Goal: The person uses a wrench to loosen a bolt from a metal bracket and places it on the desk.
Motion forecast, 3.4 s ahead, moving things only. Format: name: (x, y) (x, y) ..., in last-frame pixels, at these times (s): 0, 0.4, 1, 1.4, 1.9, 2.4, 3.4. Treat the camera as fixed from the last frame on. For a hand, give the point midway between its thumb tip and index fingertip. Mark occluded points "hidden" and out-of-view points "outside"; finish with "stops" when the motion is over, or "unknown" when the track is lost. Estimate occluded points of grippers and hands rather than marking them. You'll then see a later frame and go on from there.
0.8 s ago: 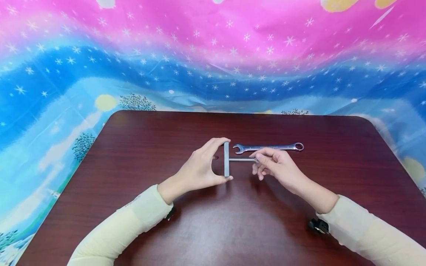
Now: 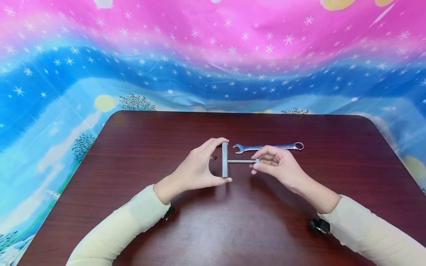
gray metal bracket plate: (225, 160) (225, 161) (224, 162) (223, 161) (221, 158) (217, 149) (213, 147)
left hand: (232, 161) (231, 163) (231, 163) (230, 162) (228, 159) (223, 150) (217, 145)

